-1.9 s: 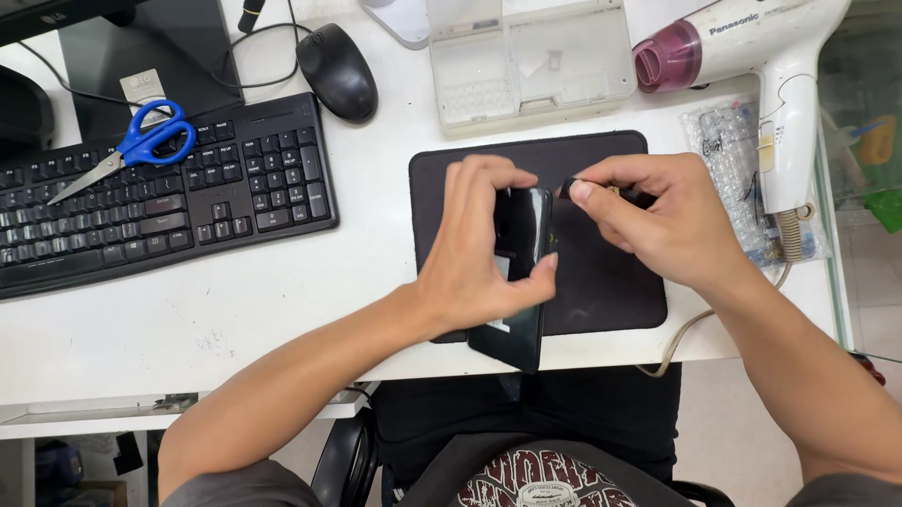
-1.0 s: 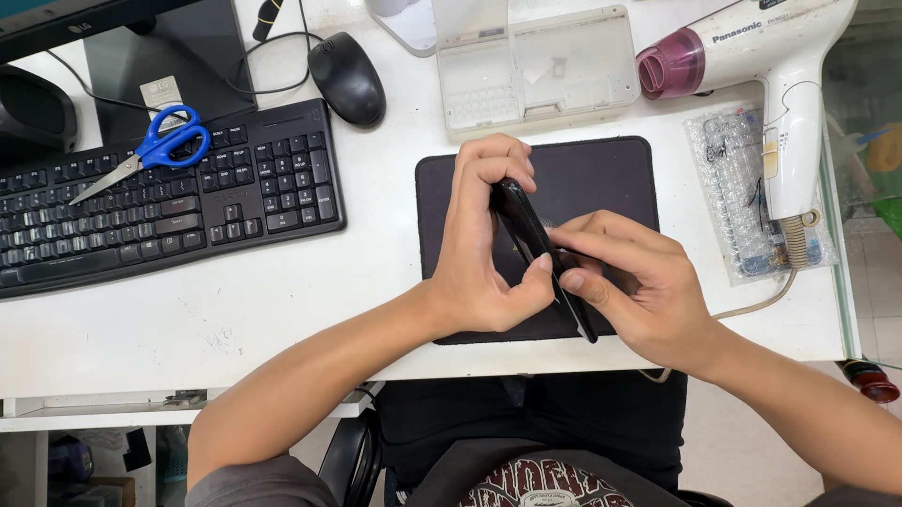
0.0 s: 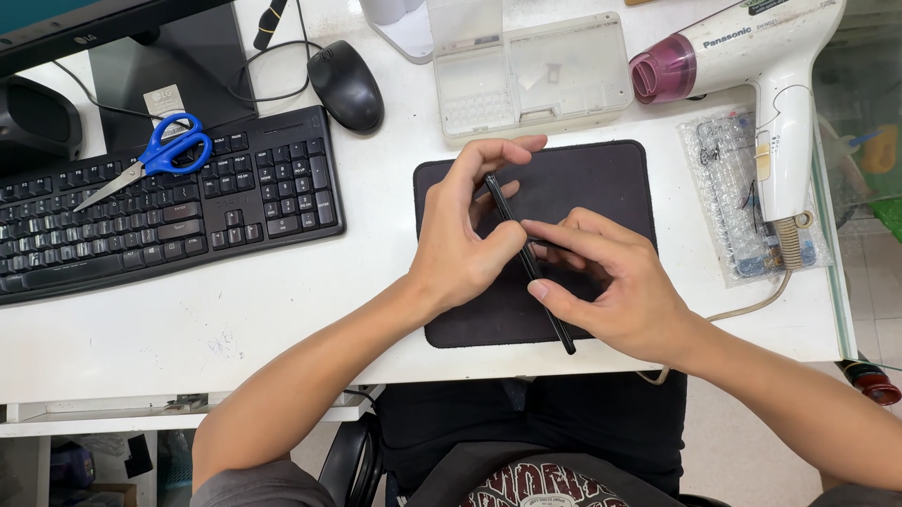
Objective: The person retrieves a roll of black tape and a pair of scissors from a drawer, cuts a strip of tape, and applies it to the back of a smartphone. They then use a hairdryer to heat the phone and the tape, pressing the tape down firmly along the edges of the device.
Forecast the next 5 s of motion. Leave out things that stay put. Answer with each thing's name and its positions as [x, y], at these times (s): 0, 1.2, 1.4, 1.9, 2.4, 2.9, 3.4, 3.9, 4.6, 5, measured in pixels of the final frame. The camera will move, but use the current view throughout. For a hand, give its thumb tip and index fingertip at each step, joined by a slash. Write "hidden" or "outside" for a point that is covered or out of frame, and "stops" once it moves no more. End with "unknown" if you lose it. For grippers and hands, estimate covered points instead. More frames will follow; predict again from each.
black and brass pry knife: [572, 259] [584, 246] [583, 245] [582, 244] [581, 241] [584, 242] [581, 241] [578, 244] [573, 239] [574, 236]
left hand: [509, 227]/[522, 160] [524, 245]/[533, 147] [527, 250]/[531, 141] [524, 254]/[533, 144] [524, 244]/[537, 138] [522, 253]/[537, 138] [526, 252]/[537, 128] [518, 255]/[533, 130] [511, 234]/[528, 132] [516, 211]/[527, 136]

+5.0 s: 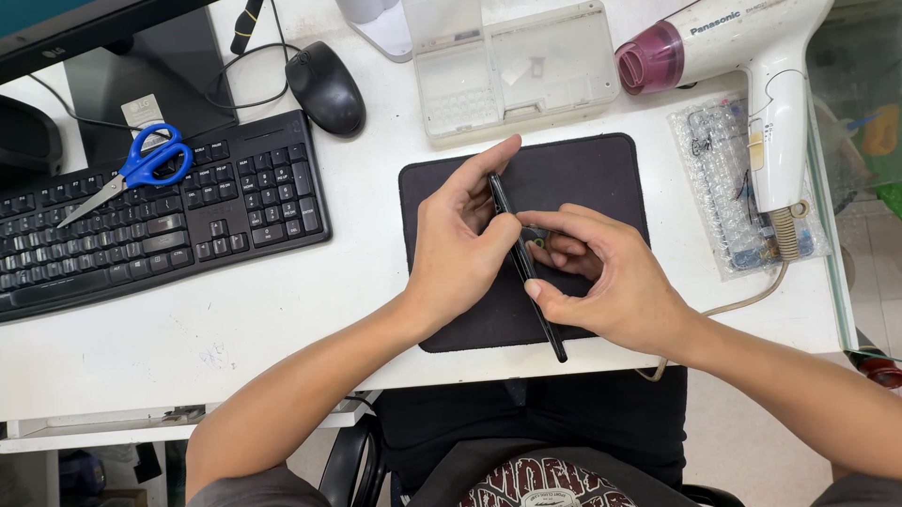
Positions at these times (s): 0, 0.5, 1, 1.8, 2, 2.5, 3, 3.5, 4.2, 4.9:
black Samsung smartphone: [526, 268] [536, 266] [545, 263] [560, 266] [560, 267] [569, 276] [565, 274] [567, 277] stops
black and brass pry knife: [567, 242] [579, 243] [594, 247] [612, 251] [610, 252] [618, 255] [614, 251] [617, 255] [616, 261] [618, 265]
left hand: [505, 219]/[515, 139] [485, 184]/[526, 147] [495, 189]/[495, 175] [508, 192]/[511, 192] [507, 192]/[510, 189] [522, 219]/[511, 214] [513, 213]/[515, 205] [509, 216]/[508, 206] [516, 216]/[509, 217] [513, 216]/[513, 223]
right hand: [530, 290]/[514, 223] [537, 287]/[519, 222] [553, 282]/[530, 223] [571, 279]/[549, 225] [569, 282]/[549, 226] [591, 292]/[561, 236] [597, 287]/[566, 234] [593, 295]/[559, 238] [581, 296]/[558, 237] [585, 299]/[555, 239]

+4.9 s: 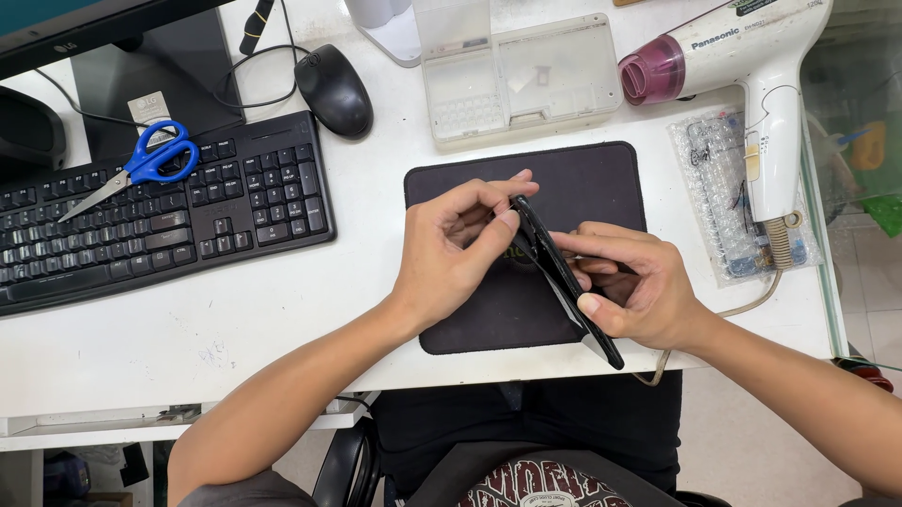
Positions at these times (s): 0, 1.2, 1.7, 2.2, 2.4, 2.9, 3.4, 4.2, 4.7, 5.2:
black Samsung smartphone: [564, 283] [537, 250] [550, 268] [560, 268] [584, 273] [528, 272] [535, 272] [526, 276] [510, 281] [509, 282]
black and brass pry knife: [615, 266] [599, 248] [683, 290] [666, 295] [692, 287] [668, 245] [680, 258] [666, 254] [642, 254] [639, 249]
left hand: [513, 217]/[513, 223] [566, 256]/[524, 183] [588, 284]/[559, 260] [601, 289]/[572, 240] [612, 288]/[567, 199] [570, 315]/[571, 186] [574, 313]/[568, 228] [563, 318]/[574, 234] [542, 322]/[554, 228] [538, 324]/[554, 233]
right hand: [582, 300]/[553, 241] [572, 273]/[562, 218] [652, 280]/[684, 246] [627, 281]/[634, 249] [648, 273]/[658, 258] [630, 240]/[615, 238] [637, 252]/[626, 242] [615, 255]/[612, 266] [597, 258]/[596, 264] [597, 247]/[593, 263]

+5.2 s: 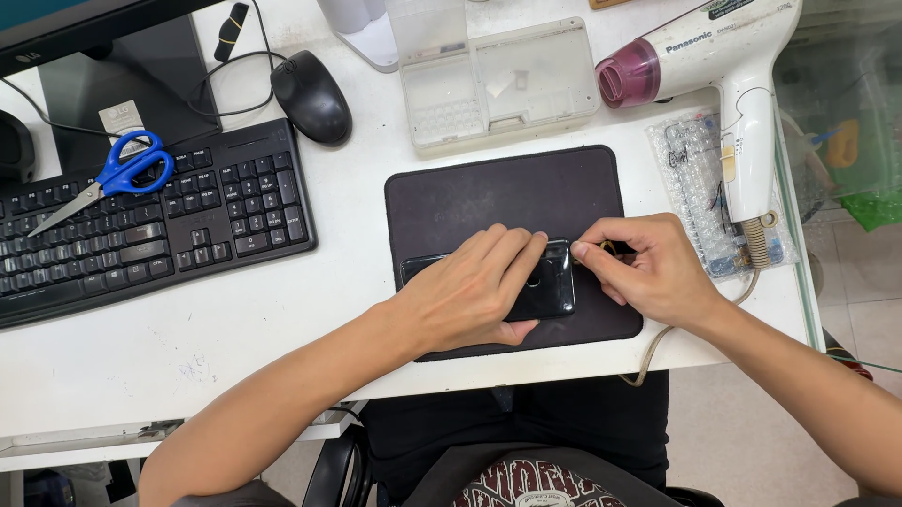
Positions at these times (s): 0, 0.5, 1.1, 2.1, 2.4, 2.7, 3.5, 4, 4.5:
black Samsung smartphone: [493, 286] [488, 288] [502, 285] [510, 274] [519, 291] [519, 287] [517, 296] [511, 293] [525, 304]
black and brass pry knife: [620, 249] [618, 255] [620, 264] [594, 270] [587, 255] [602, 267] [595, 267] hidden hidden
left hand: [524, 326]/[536, 236] [508, 338]/[541, 248] [496, 340]/[531, 235] [481, 336]/[518, 199] [485, 351]/[527, 206] [489, 347]/[518, 214] [482, 347]/[523, 229] [479, 347]/[512, 207] [483, 348]/[526, 218]
right hand: [579, 249]/[577, 264] [578, 263]/[580, 277] [576, 281]/[585, 290] [554, 276]/[562, 285] [544, 260]/[551, 274] [556, 281]/[570, 293] [547, 282]/[560, 293] [546, 274]/[552, 284] [546, 241]/[546, 253]

